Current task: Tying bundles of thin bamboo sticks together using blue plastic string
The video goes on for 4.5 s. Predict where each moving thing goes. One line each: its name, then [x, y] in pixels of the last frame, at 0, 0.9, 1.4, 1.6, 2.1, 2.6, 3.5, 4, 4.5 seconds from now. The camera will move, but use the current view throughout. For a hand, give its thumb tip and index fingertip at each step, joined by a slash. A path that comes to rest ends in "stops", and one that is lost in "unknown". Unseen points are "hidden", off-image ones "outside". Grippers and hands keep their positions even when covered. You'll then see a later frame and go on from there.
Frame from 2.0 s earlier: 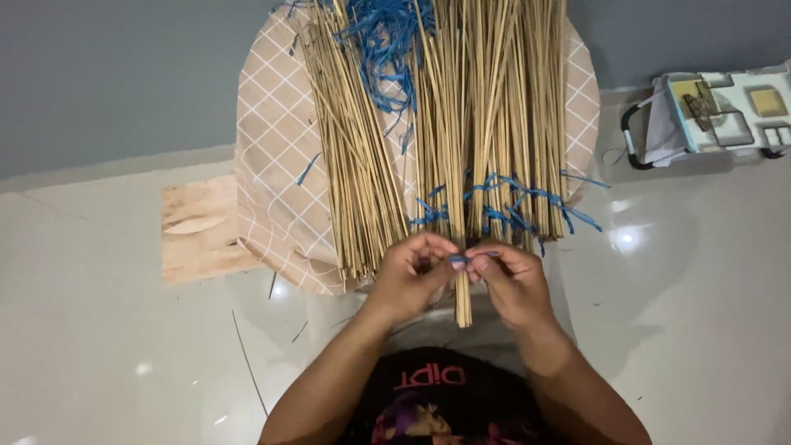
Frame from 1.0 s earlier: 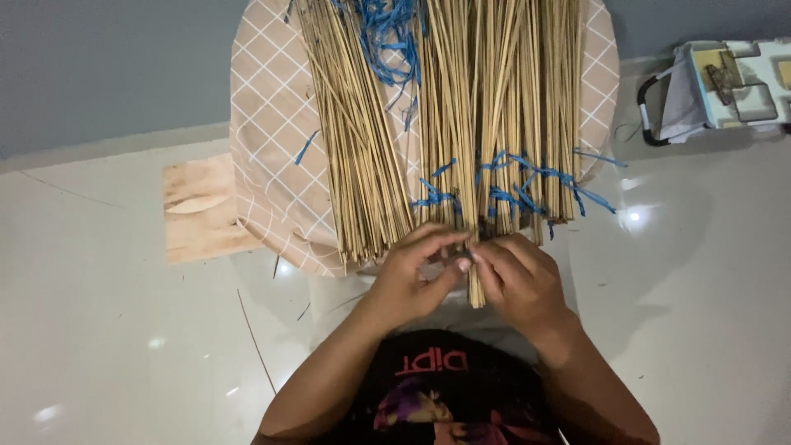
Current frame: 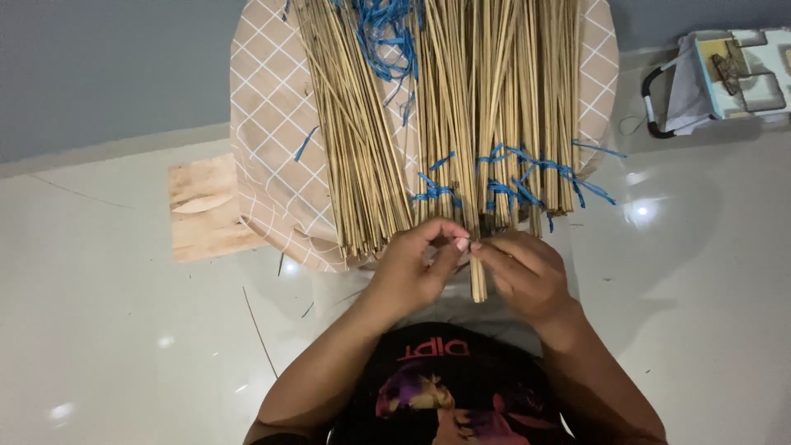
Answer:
bamboo stick bundle tied with blue string: [468, 138] [470, 145] [624, 35] outside outside [554, 56] [563, 67] [563, 67] hidden
bunch of loose bamboo sticks: hidden hidden hidden hidden hidden hidden [340, 116] [313, 110] [332, 87]
left hand: [462, 248]/[468, 239] [466, 264]/[473, 243] [421, 260]/[425, 246] [401, 261]/[405, 249] [396, 261]/[402, 254] [355, 242]/[362, 237] [355, 139]/[348, 140] [316, 121]/[324, 134] [352, 141]/[365, 145]
right hand: [491, 250]/[477, 241] [493, 286]/[503, 233] [571, 237]/[618, 169] [700, 107]/[714, 69] [631, 62]/[638, 58] [563, 129]/[574, 83] [573, 226]/[582, 198] [547, 237]/[551, 212] [419, 247]/[404, 221]

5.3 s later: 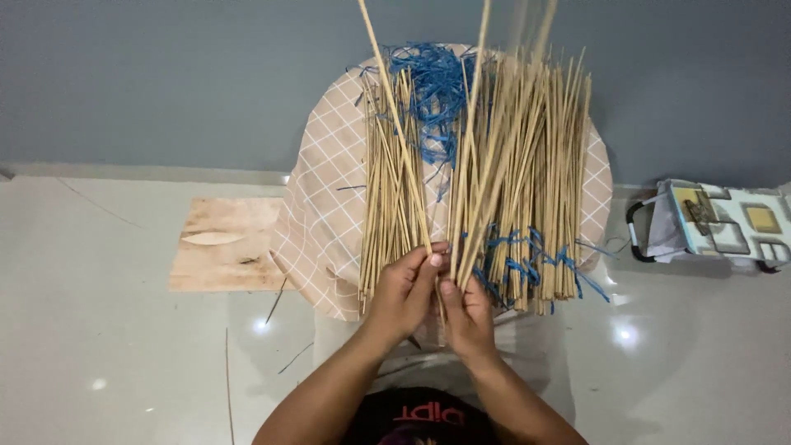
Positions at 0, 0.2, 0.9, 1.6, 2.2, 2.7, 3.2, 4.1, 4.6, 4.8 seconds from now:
bunch of loose bamboo sticks: [472, 173] [463, 166] [468, 162] [460, 164] [452, 161] [473, 176] [473, 193] [286, 172] [283, 171] [392, 159]
left hand: [437, 258]/[452, 249] [445, 264]/[453, 266] [442, 270]/[441, 259] [417, 260]/[420, 265] [428, 267]/[437, 270] [429, 274]/[425, 265] [390, 255]/[403, 263] [400, 277]/[392, 280] [322, 247]/[337, 242] [385, 243]/[371, 254]
right hand: [446, 278]/[436, 287] [443, 286]/[439, 289] [442, 288]/[435, 281] [442, 294]/[433, 274] [436, 297]/[431, 287] [453, 293]/[452, 276] [451, 288]/[444, 281] [440, 310]/[421, 286] [442, 301]/[436, 289] [449, 300]/[441, 292]

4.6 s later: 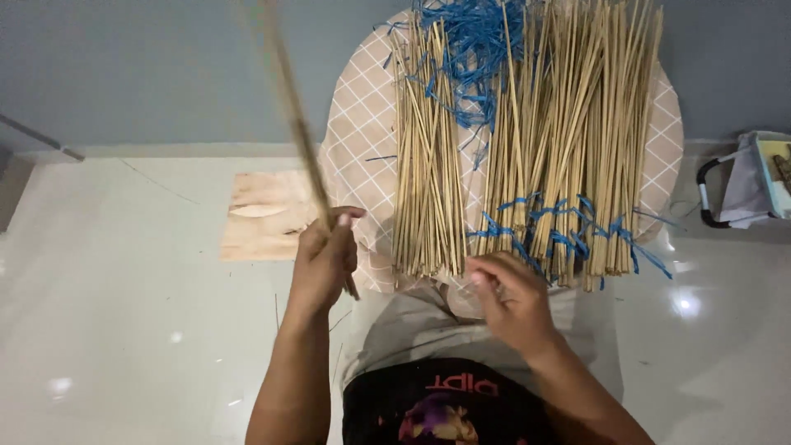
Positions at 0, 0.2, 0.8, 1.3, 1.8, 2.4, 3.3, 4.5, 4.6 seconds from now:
bunch of loose bamboo sticks: [303, 142] [419, 122] [480, 103] [378, 76] [423, 87] [351, 102] [315, 102] [385, 124] [393, 123]
left hand: [347, 221]/[362, 215] [413, 215]/[399, 225] [416, 202]/[408, 215] [383, 206]/[385, 219] [394, 231]/[396, 234] [361, 240]/[364, 248] [370, 227]/[372, 232] [464, 238]/[457, 236] [474, 250]/[458, 237]
right hand: [474, 276]/[467, 264] [481, 275]/[472, 266] [479, 277]/[471, 264] [455, 212]/[450, 208] [425, 79]/[454, 4] [549, 36]/[534, 9] [461, 158]/[468, 172] [508, 228]/[499, 224] [505, 230]/[498, 228]

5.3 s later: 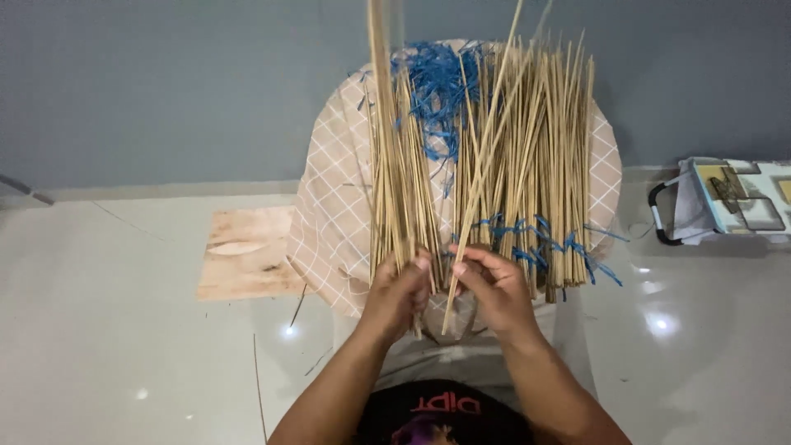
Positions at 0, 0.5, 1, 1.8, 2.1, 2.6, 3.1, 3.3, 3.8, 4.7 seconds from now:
bunch of loose bamboo sticks: [393, 161] [405, 166] [426, 166] [604, 240] [618, 256] [612, 236] [712, 209] [708, 191] [688, 177] [706, 158]
left hand: [421, 259]/[425, 260] [460, 291]/[450, 288] [459, 281]/[452, 278] [468, 326]/[458, 338] [485, 339]/[482, 327] [500, 356]/[505, 354] [381, 235]/[378, 237] [384, 235]/[375, 250] [372, 235]/[374, 238] [348, 237]/[360, 241]
right hand: [460, 270]/[456, 252] [457, 280]/[454, 264] [468, 275]/[465, 260] [493, 282]/[481, 307] [552, 285]/[526, 316] [606, 248]/[583, 282] [773, 183]/[763, 204] [731, 159]/[715, 173] [655, 167]/[646, 179] [648, 171]/[644, 185]

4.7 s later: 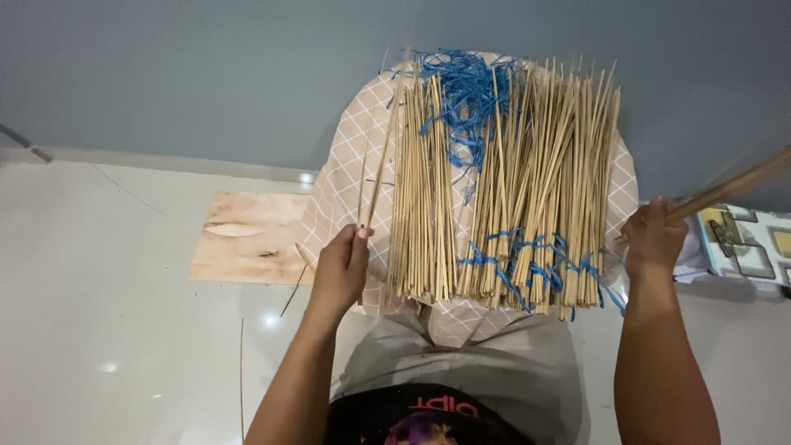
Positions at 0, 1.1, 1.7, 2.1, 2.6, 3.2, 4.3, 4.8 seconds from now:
bunch of loose bamboo sticks: [717, 194] [619, 156] [651, 180] [646, 174] [630, 243] [531, 148] [351, 155] [256, 177]
left hand: [365, 233]/[374, 237] [419, 252]/[438, 261] [450, 277]/[467, 264] [420, 264]/[433, 246] [442, 278]/[453, 256] [418, 250]/[410, 221] [405, 196]/[403, 233] [359, 221]/[371, 263]
right hand: [659, 200]/[653, 213] [494, 247]/[482, 252] [476, 256]/[459, 260] [502, 253]/[490, 253] [581, 233]/[548, 246] [440, 211]/[437, 231] [429, 288]/[419, 272] [442, 300]/[430, 269]

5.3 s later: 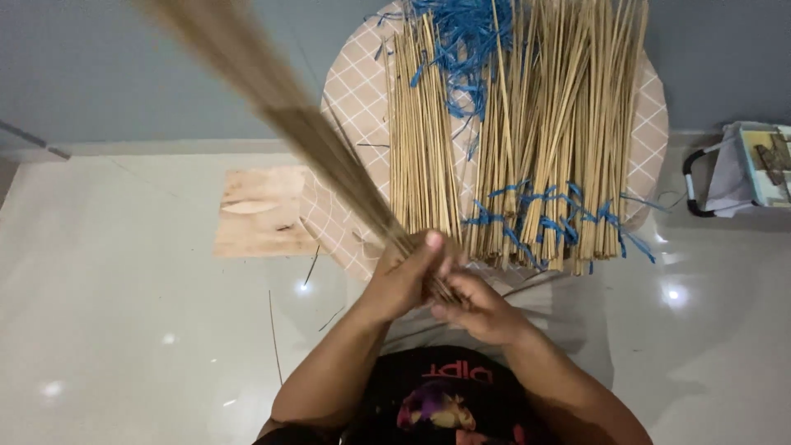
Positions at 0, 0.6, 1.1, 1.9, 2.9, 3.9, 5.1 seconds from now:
bunch of loose bamboo sticks: [315, 142] [537, 145] [535, 111] [575, 97] [380, 120] [279, 191] [278, 76]
left hand: [437, 230]/[438, 275] [413, 246]/[405, 275] [371, 255]/[374, 269] [470, 244]/[465, 196] [447, 217]/[428, 229] [361, 210]/[372, 247] [353, 132]/[361, 180]
right hand: [434, 308]/[435, 307] [471, 264]/[469, 293] [487, 248]/[471, 271] [480, 257]/[467, 277] [432, 303]/[422, 291] [424, 297]/[433, 259] [512, 283]/[500, 249]

